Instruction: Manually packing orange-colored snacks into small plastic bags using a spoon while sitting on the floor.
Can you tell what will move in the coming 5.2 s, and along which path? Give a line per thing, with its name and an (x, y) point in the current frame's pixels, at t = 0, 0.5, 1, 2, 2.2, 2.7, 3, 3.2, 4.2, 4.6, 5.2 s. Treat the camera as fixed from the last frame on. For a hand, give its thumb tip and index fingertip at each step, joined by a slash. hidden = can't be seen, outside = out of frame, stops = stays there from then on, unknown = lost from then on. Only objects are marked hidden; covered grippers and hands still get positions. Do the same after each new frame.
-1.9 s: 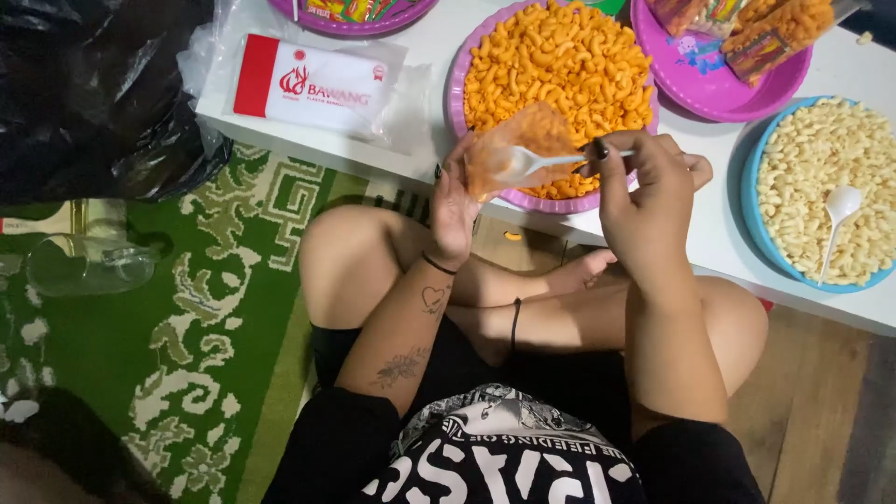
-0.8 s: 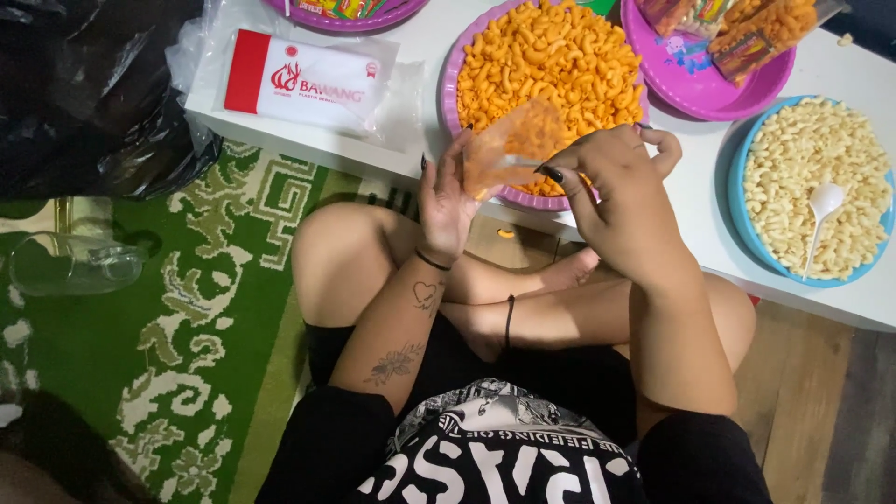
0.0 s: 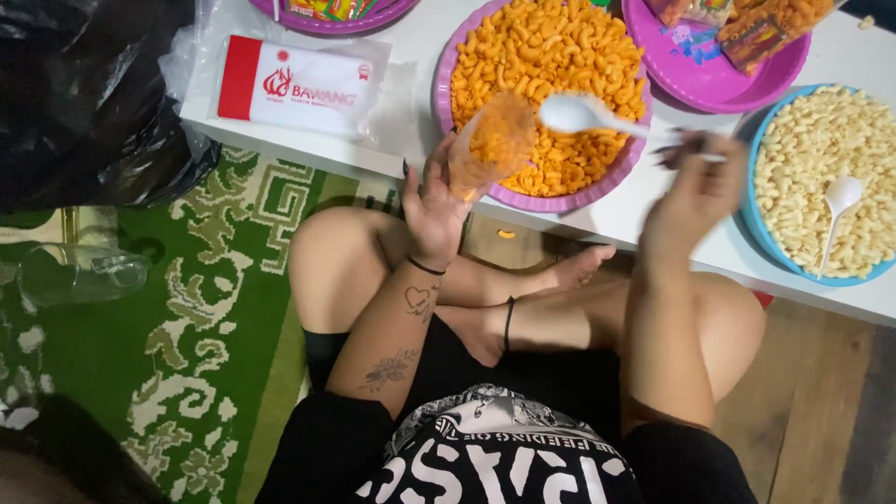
white plastic spoon: (616, 125) (560, 137) (559, 146) (606, 156) (546, 146) (530, 152) (536, 146) (629, 122) (549, 155) (560, 154) (596, 152)
right hand: (694, 150)/(696, 142) (616, 136)/(600, 139) (608, 140)/(596, 143) (692, 162)/(697, 158) (586, 135)/(581, 141) (566, 133)/(561, 141) (593, 142)/(585, 142) (725, 145)/(721, 144) (596, 160)/(583, 158) (609, 160)/(596, 160) (678, 163)/(672, 155)

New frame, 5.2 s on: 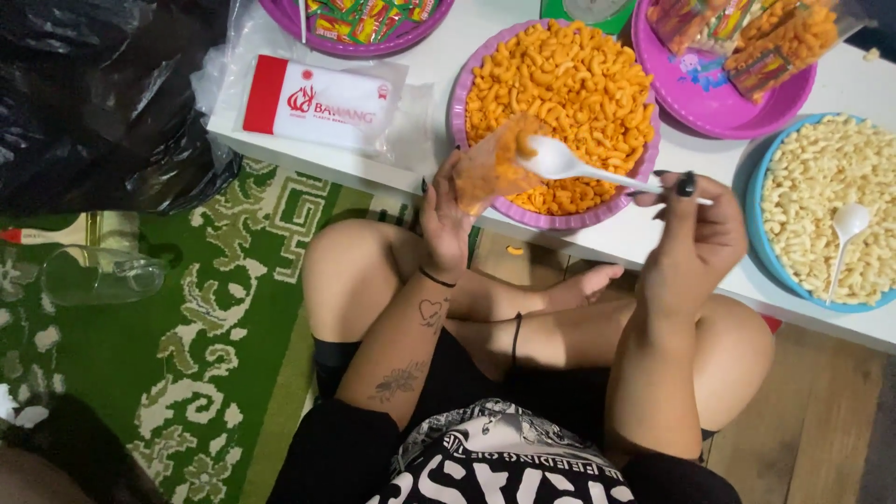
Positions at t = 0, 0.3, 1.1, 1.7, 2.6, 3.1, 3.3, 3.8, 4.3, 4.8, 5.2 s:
small clear plastic bag of orange snacks: (497, 164) (502, 167) (505, 163) (489, 152) (480, 155) stops
white plastic spoon: (602, 175) (539, 180) (531, 168) (604, 161) (637, 188) (568, 189) (572, 174) (547, 185) (643, 186) (586, 172) (609, 208)
left hand: (433, 188)/(459, 153) (431, 184)/(457, 148) (428, 178)/(459, 144) (409, 177)/(442, 144) (406, 181)/(443, 147) (406, 182)/(444, 147) (402, 182)/(439, 147) (406, 184)/(444, 149) (414, 184)/(453, 151) (407, 184)/(442, 148) (409, 184)/(444, 150)
right hand: (683, 188)/(677, 180) (599, 168)/(588, 170) (578, 174)/(565, 170) (665, 175)/(646, 176) (682, 198)/(669, 192) (588, 190)/(573, 190) (604, 179)/(598, 176) (567, 215)/(560, 194) (663, 208)/(653, 194) (613, 194)/(609, 179) (643, 193)/(633, 202)

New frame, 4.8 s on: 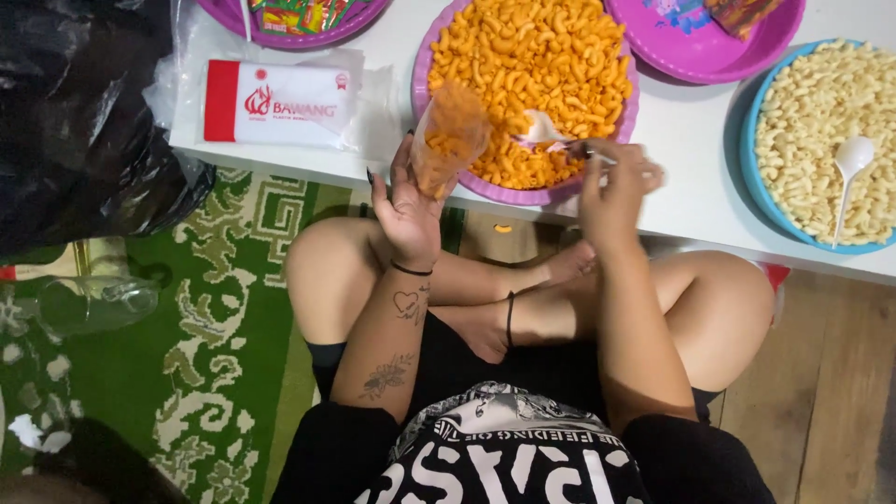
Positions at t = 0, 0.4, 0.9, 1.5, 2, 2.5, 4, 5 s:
small clear plastic bag of orange snacks: (449, 139) (453, 138) (454, 138) (456, 139) (456, 142) (456, 141) (469, 146) (475, 145)
white plastic spoon: (563, 139) (590, 175) (588, 133) (592, 126) (604, 156) (596, 155) (483, 149) (484, 150)
left hand: (374, 175)/(408, 132) (376, 174)/(411, 133) (375, 172)/(413, 131) (378, 174)/(414, 134) (380, 176)/(416, 136) (379, 176)/(415, 135) (400, 171)/(432, 133) (396, 171)/(433, 134)
right hand: (594, 159)/(588, 144) (624, 155)/(615, 166) (636, 132)/(622, 135) (631, 130)/(617, 135) (637, 151)/(624, 159) (640, 153)/(626, 153) (507, 143)/(503, 142) (515, 138)/(509, 135)

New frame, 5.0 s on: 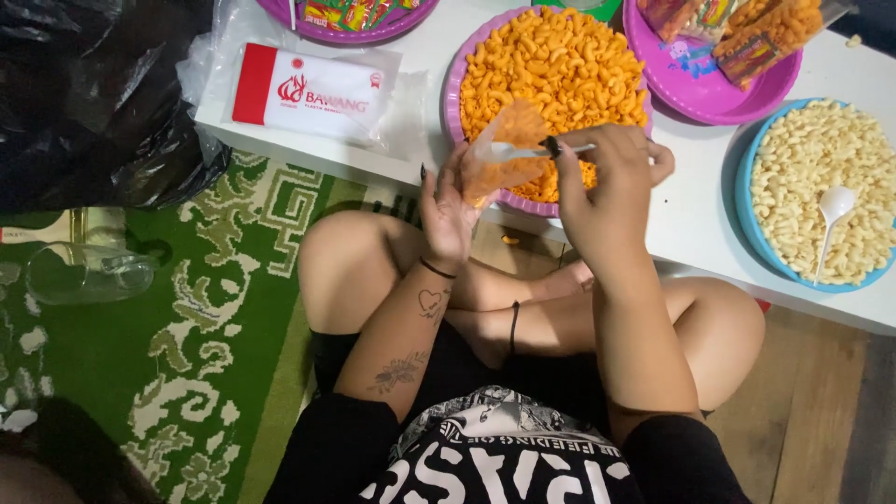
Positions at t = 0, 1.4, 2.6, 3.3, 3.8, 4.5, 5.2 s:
white plastic spoon: (529, 153) (613, 180) (605, 181) (639, 155) (556, 151) (533, 158) (545, 145)
right hand: (560, 144)/(555, 141) (654, 180)/(646, 180) (655, 176)/(644, 177) (709, 155)/(710, 150) (595, 140)/(590, 148) (563, 162)/(552, 154) (580, 157)/(568, 145)

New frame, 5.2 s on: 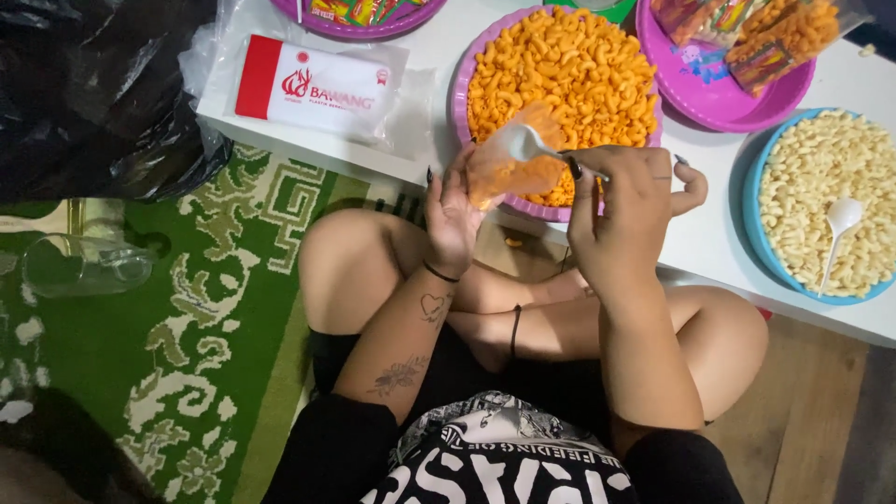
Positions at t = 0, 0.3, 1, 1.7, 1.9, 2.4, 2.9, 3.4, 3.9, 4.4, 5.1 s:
white plastic spoon: (550, 151) (552, 158) (625, 176) (609, 178) (609, 180) (604, 183) (655, 178) (574, 166) (560, 170) (555, 171) (534, 177)
right hand: (586, 164)/(574, 151) (592, 172)/(577, 158) (653, 189)/(651, 181) (645, 188)/(642, 181) (642, 187)/(640, 182) (642, 187)/(639, 184) (725, 193)/(724, 188) (621, 157)/(612, 160) (597, 171)/(587, 165) (589, 175)/(580, 169) (572, 180)/(560, 178)

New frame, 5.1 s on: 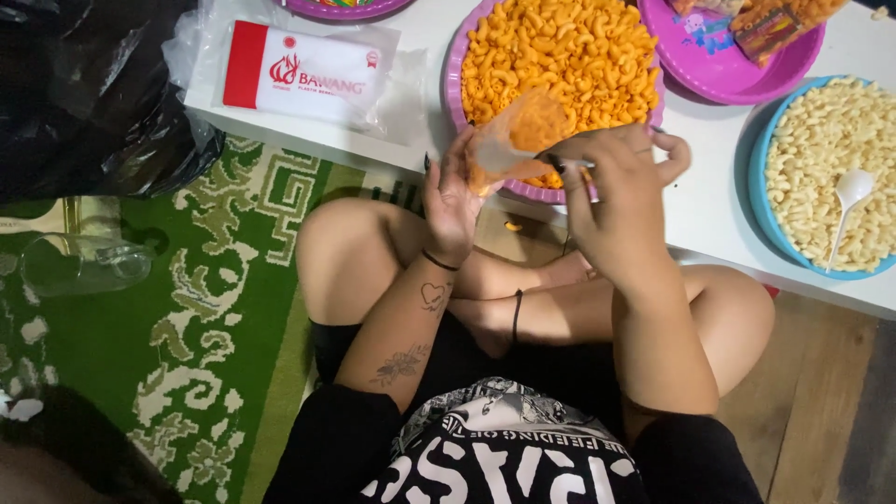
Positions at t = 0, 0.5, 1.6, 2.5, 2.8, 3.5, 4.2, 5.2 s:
white plastic spoon: (528, 157) (684, 115) (605, 159) (591, 163) (591, 164) (604, 153) (590, 154) (589, 149)
right hand: (568, 159)/(555, 157) (767, 139)/(765, 135) (643, 160)/(636, 158) (630, 162)/(623, 159) (627, 163)/(621, 161) (650, 160)/(647, 155) (627, 160)/(617, 157) (648, 146)/(645, 140)

